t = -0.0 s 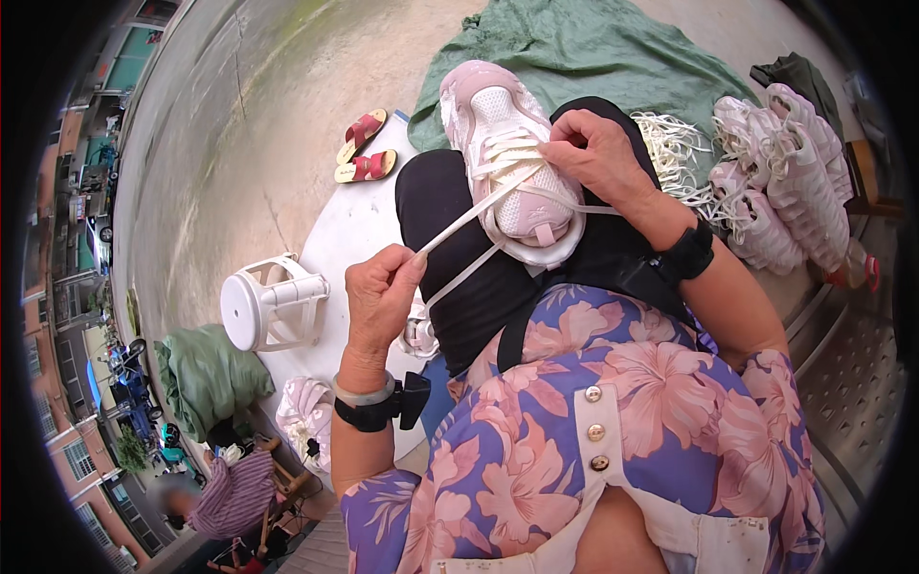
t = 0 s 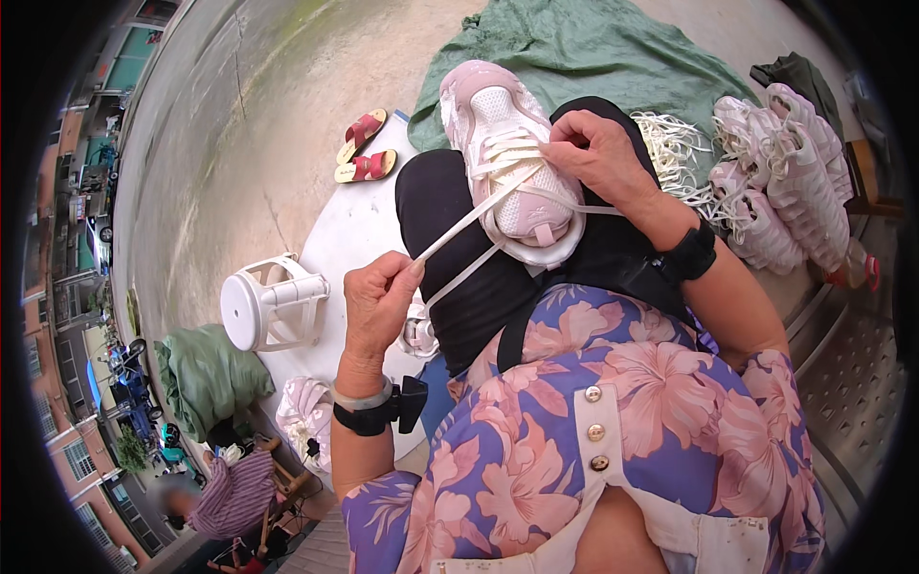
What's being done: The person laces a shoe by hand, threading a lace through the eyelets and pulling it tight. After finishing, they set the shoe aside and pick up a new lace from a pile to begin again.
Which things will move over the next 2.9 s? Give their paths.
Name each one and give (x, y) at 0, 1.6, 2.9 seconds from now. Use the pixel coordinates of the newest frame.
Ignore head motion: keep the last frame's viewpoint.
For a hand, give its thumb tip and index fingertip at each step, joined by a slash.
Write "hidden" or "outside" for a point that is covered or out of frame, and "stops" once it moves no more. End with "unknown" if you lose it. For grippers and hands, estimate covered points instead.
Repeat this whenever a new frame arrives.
pink and white sneaker: (510, 161) (488, 152) (500, 146)
white shoelace: (491, 198) (505, 175) hidden
left hand: (418, 259)/(415, 276) (496, 267)/(495, 256) (542, 202)/(541, 194)
right hand: (546, 150)/(557, 146) (557, 225)/(522, 228) unknown

